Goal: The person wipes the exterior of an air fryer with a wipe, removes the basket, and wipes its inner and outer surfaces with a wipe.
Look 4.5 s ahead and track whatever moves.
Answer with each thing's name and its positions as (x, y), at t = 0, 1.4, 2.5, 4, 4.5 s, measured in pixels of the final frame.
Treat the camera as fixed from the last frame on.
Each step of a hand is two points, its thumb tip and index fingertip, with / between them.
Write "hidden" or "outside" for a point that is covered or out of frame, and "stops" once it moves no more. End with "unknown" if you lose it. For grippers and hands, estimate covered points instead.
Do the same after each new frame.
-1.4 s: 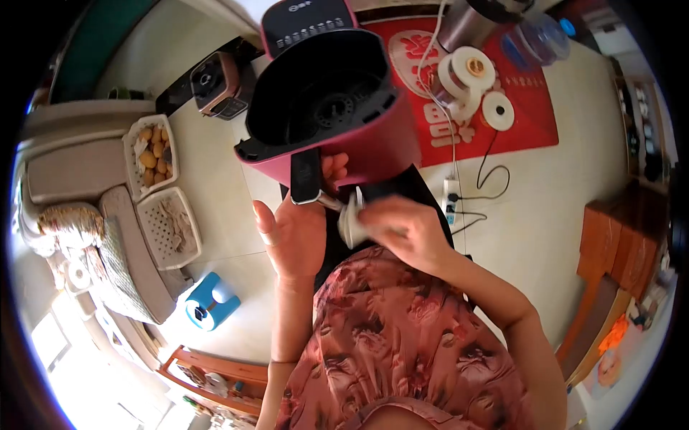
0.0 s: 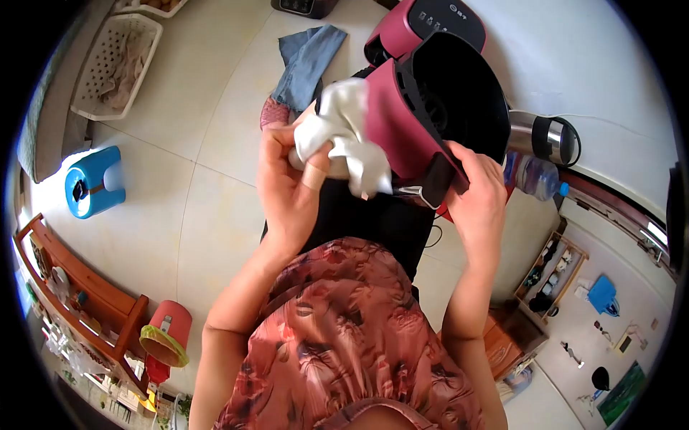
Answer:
pink and black air fryer basket: (433, 116) (421, 117) (426, 117) (458, 117) (464, 154)
white wipe: (342, 138) (432, 170) (450, 137) (374, 170) (292, 130)
left hand: (325, 148)/(311, 136) (412, 173)/(435, 158) (427, 153)/(445, 126) (369, 180)/(383, 181) (292, 144)/(287, 108)
right hand: (449, 177)/(452, 144) (459, 183)/(474, 152) (456, 195)/(474, 169) (431, 189)/(436, 157) (404, 221)/(428, 180)

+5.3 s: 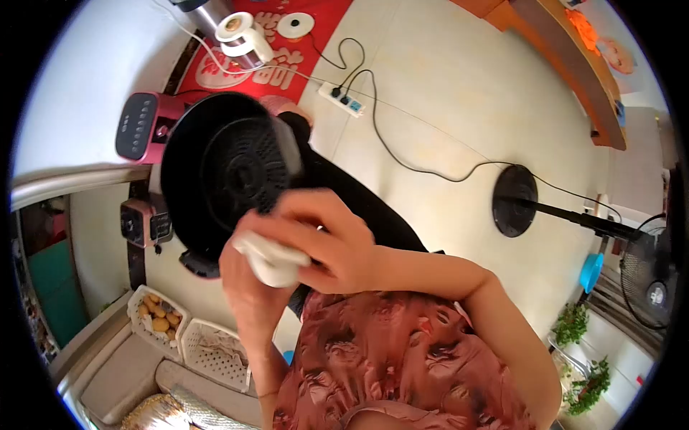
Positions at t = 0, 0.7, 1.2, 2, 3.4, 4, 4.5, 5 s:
pink and black air fryer basket: (228, 177) (306, 221) (329, 194) (387, 157) (381, 156) (409, 162) (395, 159) (418, 155)
white wipe: (271, 259) (375, 235) (386, 212) (421, 185) (437, 158) (442, 170) (437, 155) (451, 148)
left hand: (300, 262)/(250, 224) (333, 300)/(330, 279) (344, 284)/(331, 252) (402, 237)/(385, 193) (389, 255)/(401, 215) (435, 213)/(428, 176) (410, 228)/(411, 208) (423, 236)/(432, 218)
right hand: (287, 250)/(254, 221) (387, 237)/(385, 229) (391, 215)/(390, 206) (418, 208)/(425, 191) (441, 151)/(439, 142) (438, 182)/(447, 165) (438, 160)/(444, 149) (449, 151)/(454, 143)

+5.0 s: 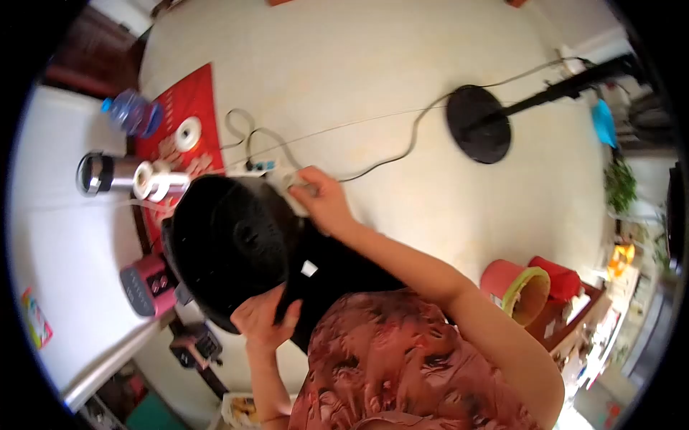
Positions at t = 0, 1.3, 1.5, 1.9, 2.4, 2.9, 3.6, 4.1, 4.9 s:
pink and black air fryer basket: (234, 247) (346, 236) (369, 228) (465, 202) (506, 164) (480, 124) (458, 106) (427, 97) (381, 158)
white wipe: (291, 188) (429, 193) (462, 219) (510, 193) (577, 134) (583, 93) (572, 68) (560, 53) (438, 93)
black pedestal fan: (581, 82) (581, 82) (581, 82) (581, 82) (581, 82) (602, 75) (592, 52) (578, 43) (564, 56)
left hand: (295, 298)/(281, 285) (404, 313)/(393, 294) (412, 311)/(409, 291) (481, 287)/(479, 272) (514, 241)/(508, 224) (509, 203)/(502, 184) (497, 180)/(492, 163) (479, 163)/(470, 146) (440, 242)/(432, 226)
right hand: (289, 194)/(292, 180) (430, 203)/(427, 189) (464, 222)/(462, 208) (510, 196)/(508, 187) (579, 125)/(583, 126) (583, 75)/(589, 78) (575, 52)/(585, 67) (564, 38)/(575, 58) (435, 86)/(429, 77)

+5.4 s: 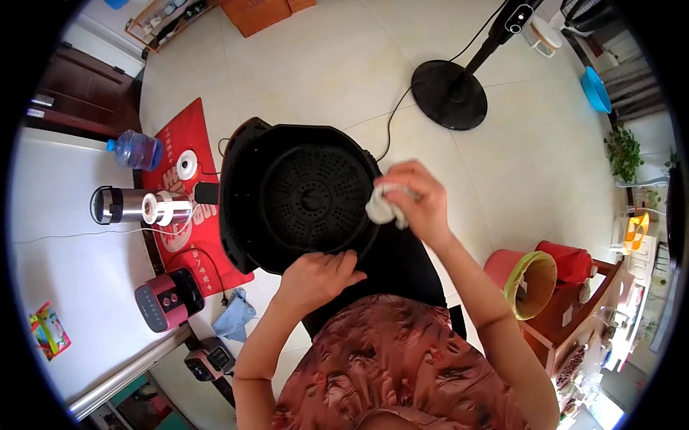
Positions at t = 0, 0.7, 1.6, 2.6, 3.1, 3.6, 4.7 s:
pink and black air fryer basket: (299, 198) (296, 204) (292, 211) (316, 230) (347, 209) (341, 216) (284, 224)
white wipe: (385, 204) (338, 127) (369, 166) (402, 185) (426, 184) (421, 185) (344, 156)
left hand: (361, 278)/(346, 264) (375, 272)/(357, 239) (381, 291)/(355, 249) (225, 222)/(200, 198) (246, 193)/(228, 162) (240, 202)/(223, 169) (178, 229)/(181, 213)
right hand: (384, 196)/(381, 182) (327, 120)/(330, 116) (369, 162)/(371, 153) (388, 203)/(399, 169) (417, 196)/(423, 170) (412, 198)/(417, 175) (342, 170)/(334, 144)

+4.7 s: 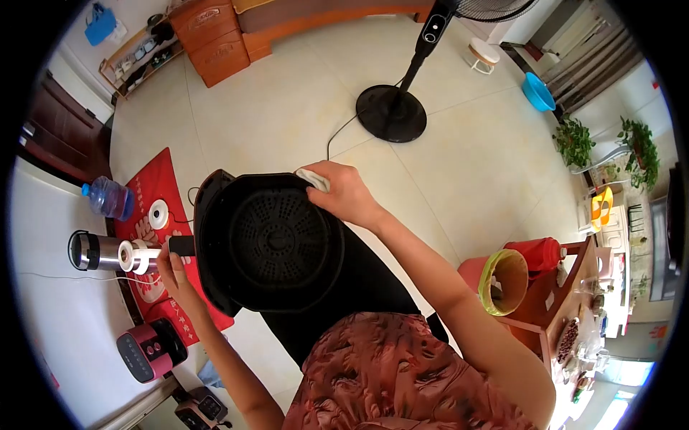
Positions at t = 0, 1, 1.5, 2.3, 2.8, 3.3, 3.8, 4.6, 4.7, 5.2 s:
pink and black air fryer basket: (268, 242) (277, 231) (258, 233) (213, 255) (211, 256) (216, 249) (223, 237) (234, 244) (234, 244) (237, 239)
white wipe: (313, 180) (248, 165) (243, 177) (169, 268) (134, 270) (147, 266) (185, 301) (196, 199) (241, 187) (304, 201)
left hand: (171, 255)/(172, 242) (162, 233)/(190, 228) (149, 244)/(184, 234) (131, 261)/(162, 250) (121, 274)/(139, 244) (124, 265)/(148, 233) (127, 258)/(156, 235) (131, 257)/(157, 248) (130, 258)/(156, 249) (291, 282)/(281, 257)
right hand: (312, 191)/(304, 171) (257, 163)/(246, 151) (243, 181)/(241, 172) (162, 266)/(159, 260) (137, 273)/(129, 267) (158, 264)/(153, 263) (200, 307)/(189, 306) (209, 199)/(192, 193) (243, 179)/(233, 172) (299, 195)/(297, 181)

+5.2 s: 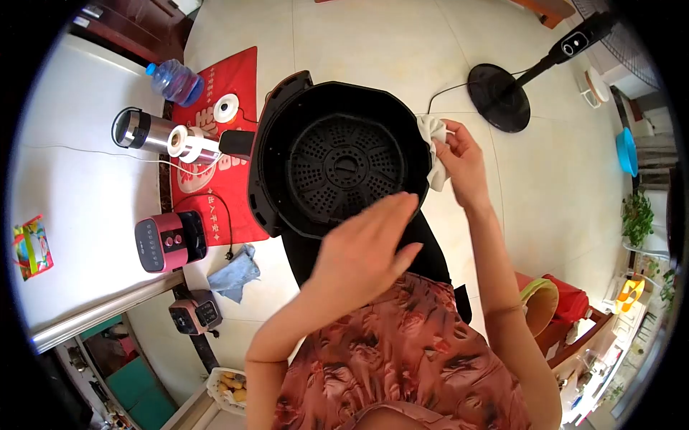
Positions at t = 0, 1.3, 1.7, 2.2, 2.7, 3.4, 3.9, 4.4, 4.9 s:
pink and black air fryer basket: (338, 158) (343, 148) (390, 134) (405, 63) (367, 58) (370, 70) (369, 72) (365, 86) (361, 83)
white wipe: (434, 148) (407, 156) (438, 154) (469, 113) hidden hidden (458, 102) (448, 94) (454, 107)
left hand: (409, 236)/(415, 204) (378, 228)/(382, 201) (424, 205)/(427, 174) (395, 105)/(393, 95) (365, 67)/(356, 61) (374, 76)/(359, 71) (372, 80)/(358, 73) (367, 96)/(352, 87) (366, 96)/(350, 88)
right hand: (432, 139)/(433, 124) (406, 163)/(405, 147) (442, 145)/(437, 140) (461, 99)/(463, 107) (458, 73)/(460, 68) (451, 91)/(449, 79) (451, 96)/(455, 95) (439, 92)/(448, 93) (453, 97)/(451, 99)

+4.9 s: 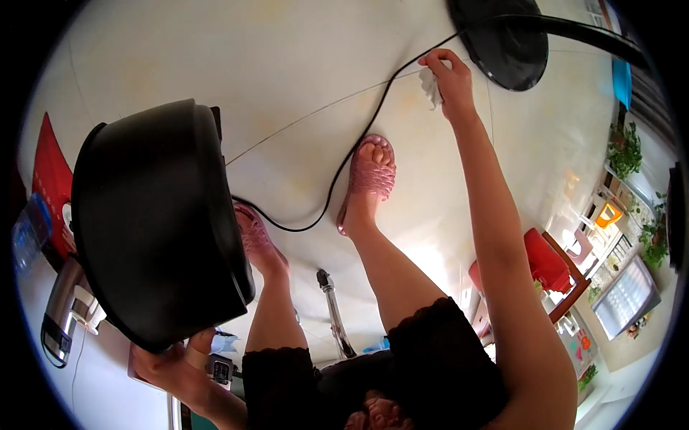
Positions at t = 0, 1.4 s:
pink and black air fryer basket: (162, 224) (489, 406)
white wipe: (432, 84) (512, 333)
left hand: (207, 321)/(164, 314) outside
right hand: (427, 55)/(423, 58) (519, 328)/(516, 326)

